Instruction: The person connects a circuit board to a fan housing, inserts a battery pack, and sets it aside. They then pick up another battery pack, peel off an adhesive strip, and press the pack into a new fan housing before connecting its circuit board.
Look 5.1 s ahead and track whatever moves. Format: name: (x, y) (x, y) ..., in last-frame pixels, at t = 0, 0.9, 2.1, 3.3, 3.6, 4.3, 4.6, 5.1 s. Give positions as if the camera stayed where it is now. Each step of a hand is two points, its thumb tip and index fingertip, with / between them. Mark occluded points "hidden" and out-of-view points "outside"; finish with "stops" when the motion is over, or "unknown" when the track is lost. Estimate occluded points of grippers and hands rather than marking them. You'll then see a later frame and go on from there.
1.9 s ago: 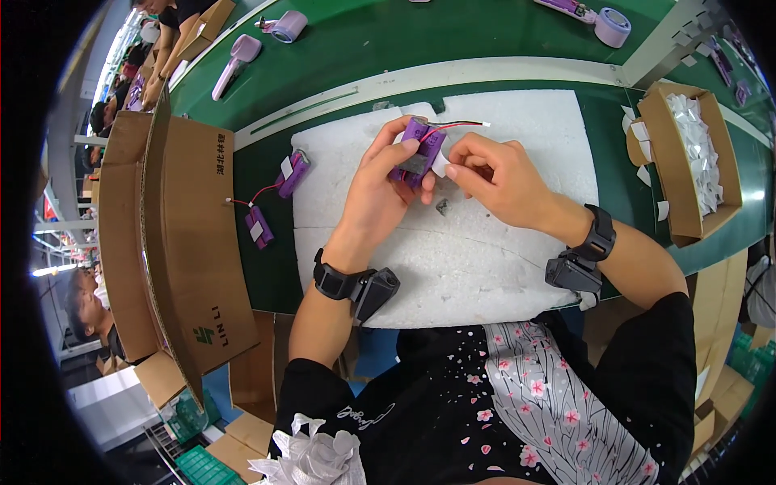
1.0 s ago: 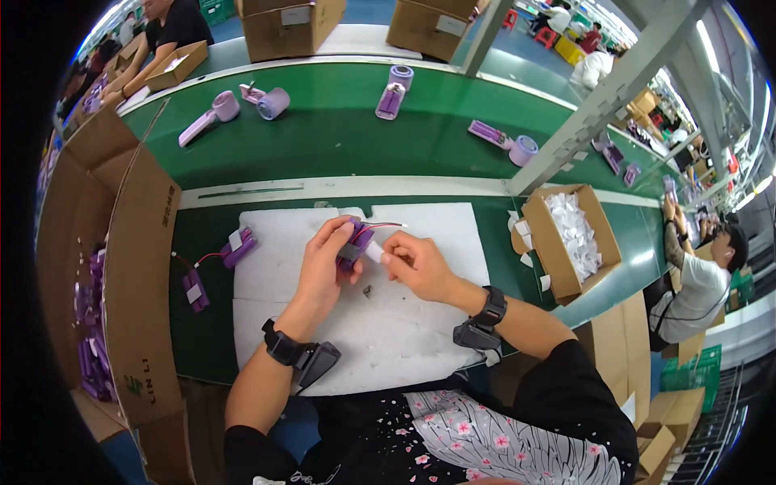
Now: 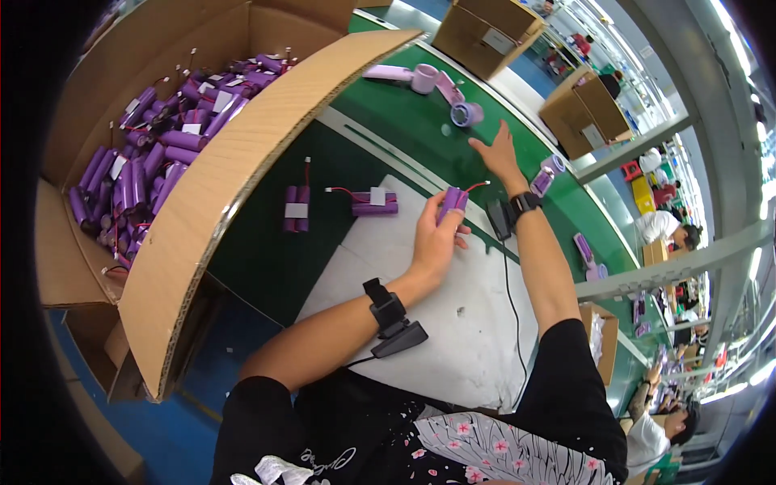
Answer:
purple battery pack with wires: (452, 204) (454, 205) (482, 294) (497, 314) (490, 320) (478, 319) stops
lilac handheld fan housing: (457, 101) (525, 272) (511, 297) stops
small green circuit board: hidden (501, 280) hidden (454, 300) (460, 297) (460, 300) (459, 288) (461, 296)
left hand: (456, 206)/(456, 196) (454, 203)/(455, 191) (468, 289)/(489, 278) (454, 315)/(461, 297) (456, 309)/(464, 292) (450, 305)/(469, 299) (441, 297)/(459, 298) (455, 306)/(468, 297)
right hand: (472, 142)/(499, 123) (553, 221)/(542, 219) (500, 318)/(506, 309) (480, 305)/(489, 295) (476, 311)/(483, 301) (468, 313)/(474, 306) stops

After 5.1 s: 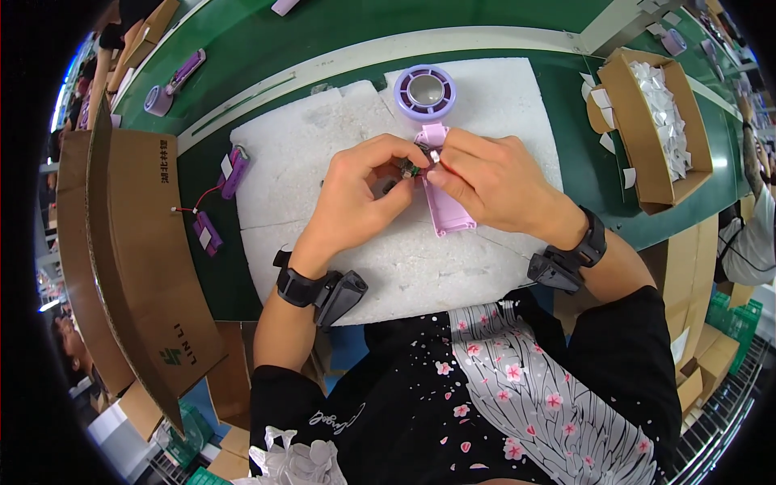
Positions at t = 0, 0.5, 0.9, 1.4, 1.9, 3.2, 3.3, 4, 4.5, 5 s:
small green circuit board: (411, 169) (406, 168) (401, 168) (402, 166) (402, 151) (427, 155) (427, 154) (438, 156) stops
left hand: (413, 185)/(420, 163) (420, 177)/(422, 171) (417, 182)/(427, 165) (409, 190)/(420, 148) (403, 180)/(405, 142) (410, 178)/(424, 138) (409, 177)/(423, 138) (412, 172)/(421, 150) stops
right hand: (437, 176)/(452, 170) (441, 181)/(441, 169) (442, 177)/(441, 168) (442, 183)/(438, 173) (441, 184)/(438, 175) (438, 170)/(437, 147) (438, 165)/(438, 139) stops

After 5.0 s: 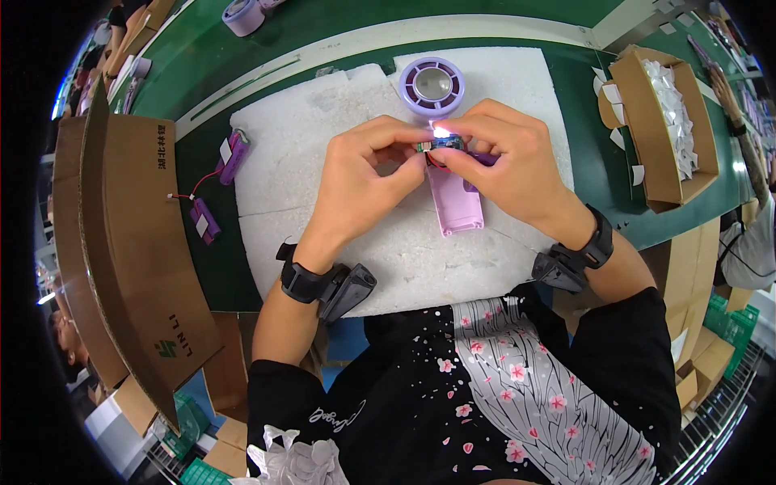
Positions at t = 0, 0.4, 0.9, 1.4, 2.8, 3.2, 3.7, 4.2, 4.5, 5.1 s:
purple battery pack with wires: (483, 159) (489, 156) (486, 157) (484, 160) (478, 167) (488, 150) (473, 167) (451, 180) (452, 167) (440, 161)
lilac handheld fan housing: (446, 164) (443, 156) (446, 160) (444, 158) (411, 124) (410, 122) (412, 118) stops
small green circuit board: (440, 143) (442, 140) (441, 146) (438, 150) (415, 124) (415, 123) (421, 123) (425, 124) stops
left hand: (421, 161)/(429, 131) (428, 164)/(430, 128) (425, 169)/(431, 131) (424, 162)/(433, 129) (403, 143)/(415, 113) (407, 145)/(411, 113) (416, 140)/(417, 110) (407, 140)/(416, 114) (410, 139)/(420, 114) (415, 135)/(424, 113)
right hand: (448, 150)/(441, 126) (454, 145)/(451, 128) (456, 151)/(450, 135) (460, 152)/(452, 137) (469, 202)/(443, 145) (520, 172)/(443, 121) (492, 201)/(440, 112) (465, 220)/(436, 148) (468, 213)/(440, 152) (468, 210)/(458, 165)

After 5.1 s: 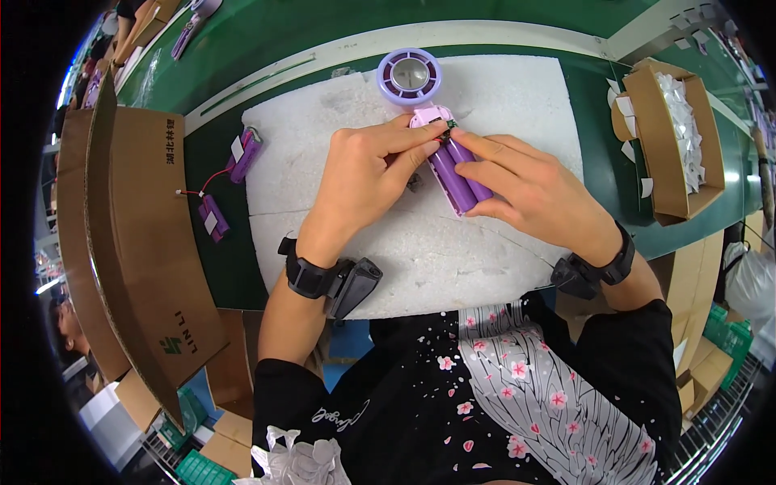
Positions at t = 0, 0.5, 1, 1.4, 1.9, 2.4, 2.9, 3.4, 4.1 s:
purple battery pack with wires: (460, 175) (455, 177) (469, 195) (469, 204) (440, 104) outside stops
lilac handheld fan housing: (432, 126) (432, 131) (447, 139) (449, 147) (418, 63) outside stops
small green circuit board: (445, 130) (442, 130) (459, 141) (473, 150) (438, 63) hidden hidden hidden hidden
purple battery pack with wires: (244, 154) (244, 154) (244, 154) (244, 154) (244, 154) (362, 131) (479, 125) (490, 132) (459, 97)
white adhesive backing strip: (236, 148) (236, 148) (236, 148) (236, 148) (236, 148) (302, 138) (392, 132) (495, 137) (464, 106)
left hand: (429, 142)/(439, 120) (441, 171)/(438, 125) (455, 179)/(454, 133) (467, 182)/(471, 135) (415, 126)/(409, 80) (268, 135)/(258, 100) (447, 128)/(488, 77) (486, 163)/(480, 119) (438, 106)/(454, 73)
right hand: (478, 218)/(471, 173) (475, 209)/(477, 174) (457, 167)/(468, 148) (490, 181)/(494, 164) (478, 150)/(469, 97) (448, 114)/(449, 99) (472, 58)/(435, 76) (490, 94)/(464, 85) (492, 94)/(474, 67)

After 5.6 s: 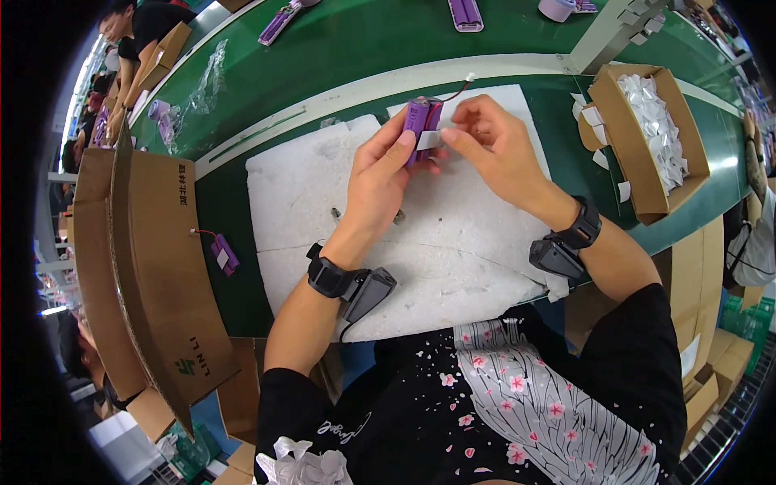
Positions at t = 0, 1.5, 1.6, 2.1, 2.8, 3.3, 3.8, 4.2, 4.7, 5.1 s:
purple battery pack with wires: (422, 131) (446, 144) (444, 140) (438, 128) (439, 139) (438, 130) (441, 130) (440, 127) (438, 131) (440, 139)
left hand: (408, 130)/(422, 102) (447, 165)/(443, 136) (444, 163)/(443, 133) (430, 144)/(435, 121) (439, 156)/(440, 128) (426, 135)/(436, 119) (426, 137)/(435, 118) (428, 138)/(437, 119) (431, 144)/(434, 120) (448, 166)/(441, 130)
right hand: (448, 135)/(450, 126) (461, 151)/(451, 156) (458, 147)/(447, 156) (442, 146)/(442, 157) (453, 152)/(446, 168) (448, 148)/(450, 169) (448, 152)/(448, 169) (447, 147)/(445, 164) (451, 147)/(444, 162) (456, 152)/(441, 157)

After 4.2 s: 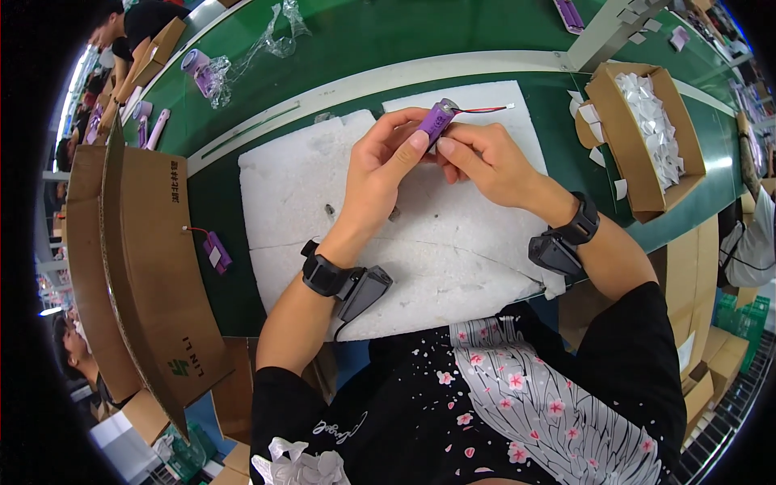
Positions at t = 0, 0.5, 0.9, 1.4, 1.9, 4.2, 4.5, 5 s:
purple battery pack with wires: (434, 125) (432, 128) (433, 137) (436, 130) (409, 128) (426, 124) (430, 126) (424, 127)
left hand: (423, 136)/(432, 116) (426, 142)/(429, 118) (443, 165)/(435, 128) (437, 147)/(432, 117) (389, 117)/(408, 107) (400, 137)/(411, 106) stops
right hand: (442, 145)/(439, 162) (446, 145)/(438, 160) (451, 151)/(435, 155) (457, 151)/(452, 165) (454, 156)/(458, 170) (464, 102)/(459, 103) unknown

